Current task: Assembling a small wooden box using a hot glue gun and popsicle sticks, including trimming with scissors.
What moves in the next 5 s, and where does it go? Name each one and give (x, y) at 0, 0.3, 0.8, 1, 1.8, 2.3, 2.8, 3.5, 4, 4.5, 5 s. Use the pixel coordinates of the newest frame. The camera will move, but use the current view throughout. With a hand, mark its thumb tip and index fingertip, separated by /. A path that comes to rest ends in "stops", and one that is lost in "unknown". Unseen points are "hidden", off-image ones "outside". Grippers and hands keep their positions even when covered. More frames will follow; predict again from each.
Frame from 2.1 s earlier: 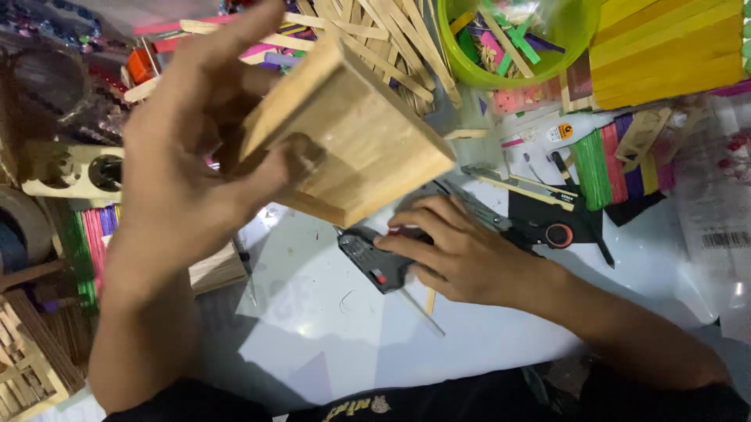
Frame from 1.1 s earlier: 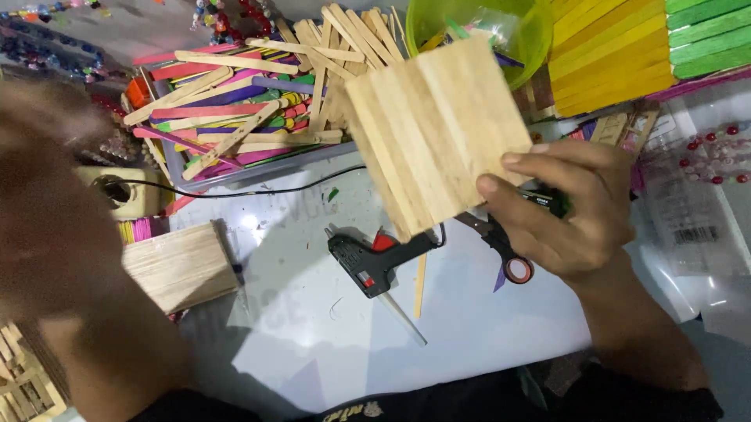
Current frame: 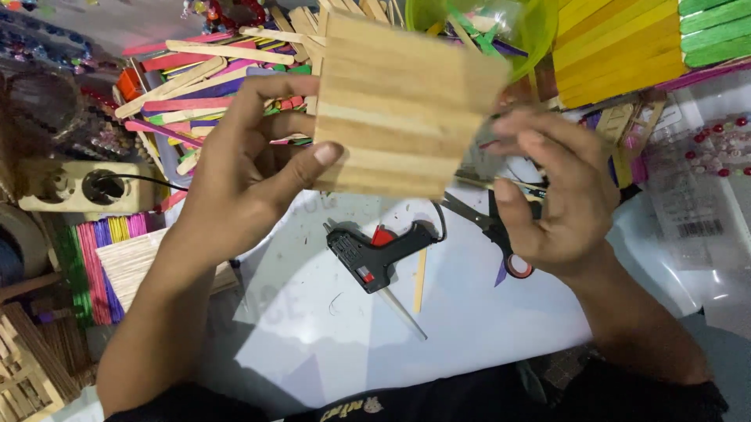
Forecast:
wooden popsicle-stick box: (401, 108) (410, 110) (405, 120) (387, 146) (358, 222) (371, 195) (385, 202) (401, 205) stops
left hand: (331, 153)/(321, 93) (348, 161)/(324, 103) (311, 145)/(329, 134) (273, 116)/(283, 64) (339, 172)/(348, 149) (328, 139)/(325, 133) (372, 181)/(364, 140) (387, 199)/(384, 190) (388, 196)/(376, 191) (388, 191)/(371, 191) (378, 180)/(355, 190)
right hand: (504, 177)/(523, 135) (466, 191)/(494, 133) (485, 172)/(494, 122) (478, 177)/(481, 135) (530, 149)/(510, 179) (440, 244)/(447, 154) (444, 221)/(451, 182) (452, 226)/(455, 195) (459, 221)/(456, 197) (458, 215)/(457, 192) (456, 211)/(459, 189)

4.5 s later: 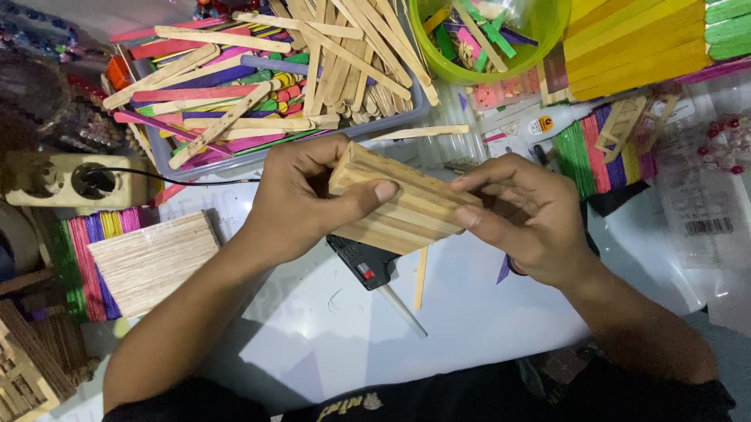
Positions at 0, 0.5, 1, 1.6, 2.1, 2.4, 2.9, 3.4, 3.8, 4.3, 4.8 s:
wooden popsicle-stick box: (402, 199) (402, 198) (396, 196) (406, 202) (397, 224) (382, 226) (390, 211) (369, 191) (358, 183) (425, 148) (419, 157)
left hand: (390, 188)/(372, 188) (379, 177)/(356, 186) (369, 164)/(359, 171) (181, 79)/(174, 87) (38, 97)/(118, 137) (200, 127)/(206, 140) (256, 154)/(182, 50) (337, 173)/(341, 122) (313, 154)/(307, 100) (149, 79)/(196, 98) (293, 143)/(218, 6)
right hand: (462, 212)/(461, 189) (460, 208)/(463, 185) (468, 203)/(476, 171) (480, 204)/(486, 177) (466, 217)/(466, 190) (450, 219)/(448, 196) (464, 209)/(465, 183) (530, 156)/(525, 169) (500, 194)/(497, 159) (473, 191)/(473, 137) (470, 196)/(470, 150)

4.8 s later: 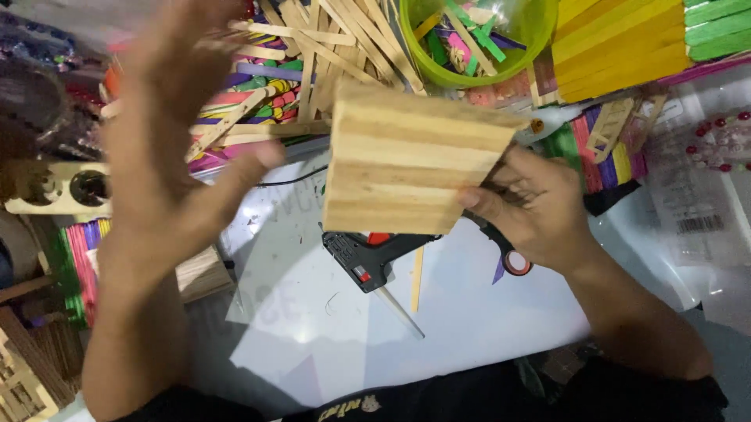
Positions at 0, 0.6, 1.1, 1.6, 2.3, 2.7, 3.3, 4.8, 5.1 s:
wooden popsicle-stick box: (413, 159) (323, 130) (299, 140) (410, 155) (426, 108) (428, 128) (372, 225) (391, 224) (392, 233)
scissors with black and red handles: (500, 240) (487, 222) (533, 252) (596, 126) (600, 114) (588, 107) (472, 161) (488, 152) (465, 170)
left hand: (287, 147)/(212, 15) (242, 92)/(272, 38) (306, 152)/(390, 157) (321, 153)/(320, 78) (421, 210)/(399, 222) outside/(48, 174) (373, 192)/(379, 165) (348, 218)/(394, 164) (395, 221)/(409, 188)
right hand: (463, 197)/(463, 151) (527, 253)/(495, 224) (572, 286)/(552, 247) (580, 138)/(537, 129) (506, 164)/(535, 107) (508, 169)/(534, 111) (438, 233)/(448, 168) (450, 225)/(471, 159) (434, 238)/(452, 174)

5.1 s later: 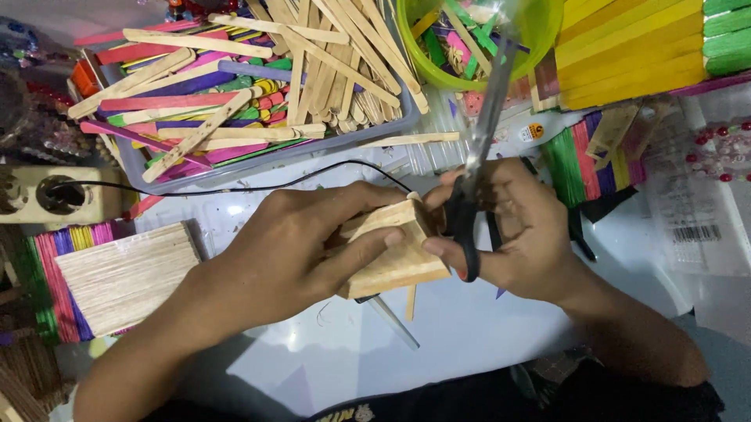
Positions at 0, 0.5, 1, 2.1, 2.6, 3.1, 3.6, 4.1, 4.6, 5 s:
wooden popsicle-stick box: (387, 249) (368, 252) (357, 286) (406, 130) (262, 65) (315, 69) stops
scissors with black and red handles: (467, 188) (505, 179) (455, 201) (597, 191) (448, 207) (437, 211) (436, 204) stops
left hand: (392, 239)/(405, 203) (358, 241)/(384, 208) (387, 276)/(401, 225) (400, 246)/(414, 217) (290, 177)/(307, 196) (326, 171)/(328, 213) (329, 164)/(335, 207) (332, 164)/(330, 216) stops
right hand: (431, 251)/(450, 186) (470, 240)/(492, 188) (422, 290)/(435, 209) (492, 231)/(560, 169) (424, 289)/(436, 196) (425, 315)/(418, 222) (426, 301)/(421, 221) (419, 294)/(421, 221) (416, 291)/(419, 216) (411, 284)/(418, 217)

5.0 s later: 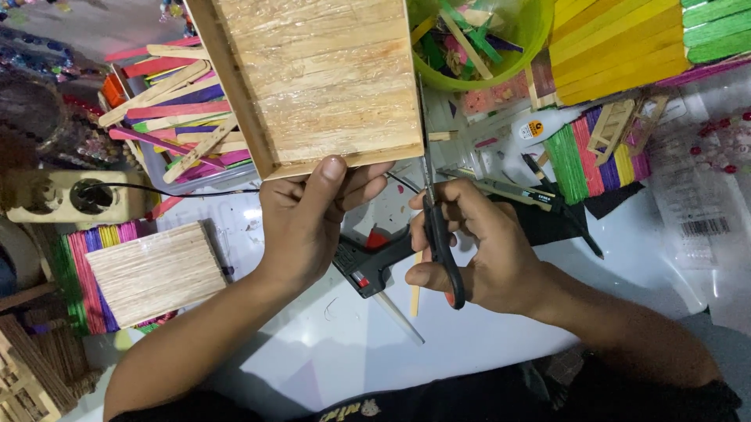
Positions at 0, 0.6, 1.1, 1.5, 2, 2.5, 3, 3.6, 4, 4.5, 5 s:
wooden popsicle-stick box: (317, 76) (315, 77) (306, 79) (324, 84) (407, 124) (375, 204) (388, 185) (348, 198) (381, 199) (386, 220) (372, 231)
scissors with black and red handles: (429, 197) (428, 194) (434, 187) (525, 166) (584, 143) (519, 152) (529, 153) (468, 192) (524, 161) (478, 190) (419, 217)
left hand: (337, 162)/(333, 208) (336, 162)/(334, 205) (327, 164)/(330, 208) (345, 181)/(361, 174) (327, 253)/(365, 165) (333, 172)/(353, 143) (359, 218)/(358, 155) (310, 147)/(308, 126) (331, 193)/(317, 165) (352, 208)/(359, 175) (353, 231)/(371, 194)
right hand: (409, 275)/(416, 211) (406, 273)/(415, 210) (409, 264)/(430, 207) (450, 233)/(470, 178) (504, 186)/(521, 150) (458, 217)/(462, 151) (464, 206)/(479, 158) (438, 277)/(430, 166) (451, 224)/(465, 159) (452, 273)/(441, 168) (450, 271)/(427, 186)

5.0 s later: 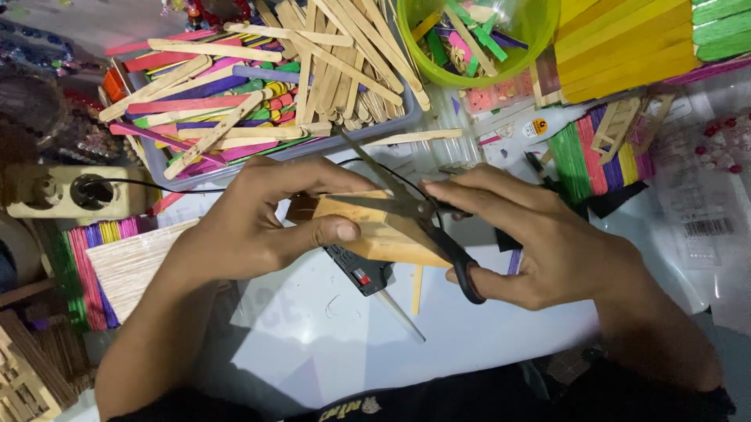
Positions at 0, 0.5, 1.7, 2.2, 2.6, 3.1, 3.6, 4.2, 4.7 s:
wooden popsicle-stick box: (375, 229) (375, 236) (411, 235) (422, 255) (430, 228) (411, 241) (400, 251) (388, 177) (375, 136)
scissors with black and red handles: (422, 216) (425, 236) (488, 201) (522, 191) (557, 153) (516, 159) (508, 170) (524, 152) (567, 134)
left hand: (356, 229)/(374, 192) (357, 248)/(379, 210) (356, 254)/(392, 199) (367, 257)/(388, 205) (377, 233)/(393, 181) (367, 214)/(386, 190) (370, 213)/(378, 216) (330, 167)/(351, 131) (229, 177)/(223, 34)
right hand: (453, 270)/(432, 184) (444, 278)/(435, 200) (450, 279)/(457, 198) (468, 255)/(478, 193) (488, 212)/(507, 158) (468, 216)/(478, 167) (458, 232)/(470, 179) (466, 215)/(496, 156) (482, 194)/(519, 148)

